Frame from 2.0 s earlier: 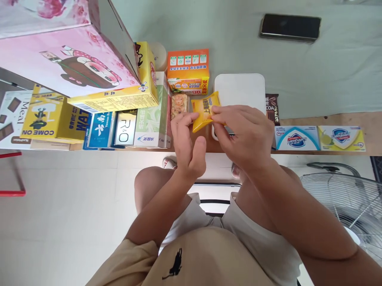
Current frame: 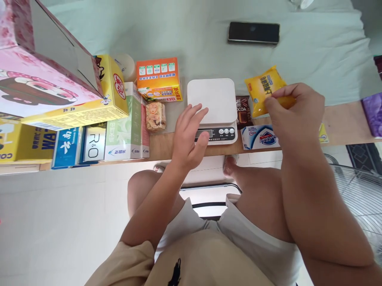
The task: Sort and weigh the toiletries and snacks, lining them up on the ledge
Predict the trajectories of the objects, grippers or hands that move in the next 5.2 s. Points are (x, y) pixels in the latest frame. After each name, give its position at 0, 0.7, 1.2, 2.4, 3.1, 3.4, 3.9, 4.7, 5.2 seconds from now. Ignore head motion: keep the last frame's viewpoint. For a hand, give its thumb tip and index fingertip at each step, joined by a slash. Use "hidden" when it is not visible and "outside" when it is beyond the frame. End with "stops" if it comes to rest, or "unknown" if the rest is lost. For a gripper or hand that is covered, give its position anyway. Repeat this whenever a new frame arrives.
small yellow soap packet: hidden (247, 104) (248, 106) (243, 113) stops
clear-wrapped pastry snack: (155, 116) (155, 116) (155, 116) (154, 116) (154, 114) (155, 114) (164, 110) (210, 102) (238, 91)
left hand: (205, 136)/(210, 110) (202, 131)/(202, 106) (197, 130)/(198, 105) (161, 147)/(152, 118) (166, 147)/(164, 120) (164, 143)/(165, 120) (179, 166)/(181, 129) (204, 135)/(208, 111) (216, 146)/(224, 115)

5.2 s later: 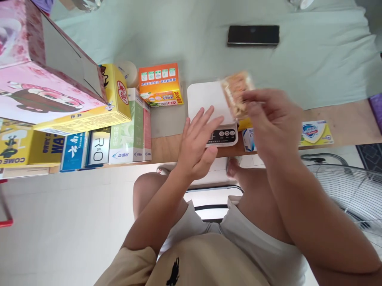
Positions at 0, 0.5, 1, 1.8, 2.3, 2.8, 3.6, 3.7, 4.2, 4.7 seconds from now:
clear-wrapped pastry snack: (238, 94) (254, 101) stops
orange laundry soap pack: (160, 83) (160, 83) (160, 83) (160, 83) (160, 83) (160, 83) (159, 85) (159, 85) (196, 70) (207, 96)
left hand: (216, 149)/(224, 118) (199, 128)/(193, 113) (196, 123)/(192, 113) (200, 128)/(193, 113) unknown
right hand: (250, 104)/(239, 96) (258, 113)/(251, 106) (265, 107)/(262, 94) (208, 152)/(203, 148) (204, 148)/(201, 143) (201, 145)/(198, 140) (168, 105)/(152, 76) (167, 103)/(152, 76) (194, 97)/(184, 59) (208, 117)/(197, 81)

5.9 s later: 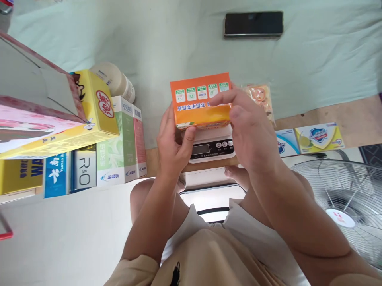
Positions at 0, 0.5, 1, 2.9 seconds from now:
orange laundry soap pack: (202, 102) hidden outside hidden

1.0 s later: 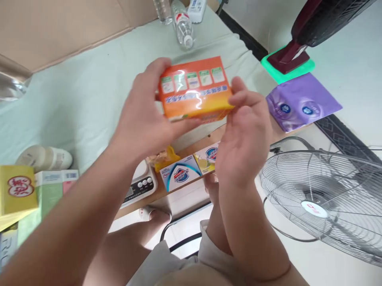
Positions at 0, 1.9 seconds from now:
right hand: (234, 111)/(228, 106) (169, 157)/(158, 165)

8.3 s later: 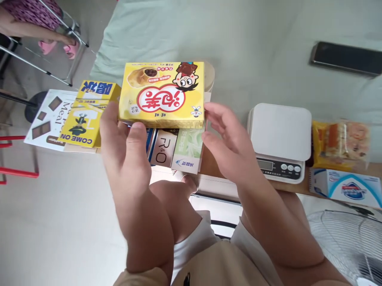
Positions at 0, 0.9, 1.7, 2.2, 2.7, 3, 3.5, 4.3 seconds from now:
yellow cream puff box: (162, 94) (321, 111) (274, 116) (282, 111) hidden outside outside outside
left hand: (135, 125)/(119, 99) (327, 155)/(295, 126) (255, 125)/(236, 116) (266, 122)/(245, 114) outside outside outside outside

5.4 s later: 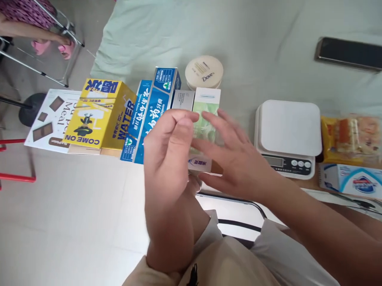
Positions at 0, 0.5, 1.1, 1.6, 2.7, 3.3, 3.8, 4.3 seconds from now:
green and white toothpaste box: (205, 123) (216, 113) (274, 100) (290, 124) outside (371, 119) (337, 118) (360, 128)
right hand: (201, 170)/(188, 144) (194, 171)/(191, 148) (267, 158)/(267, 130) (311, 154)/(315, 129) outside/(379, 205) outside outside outside

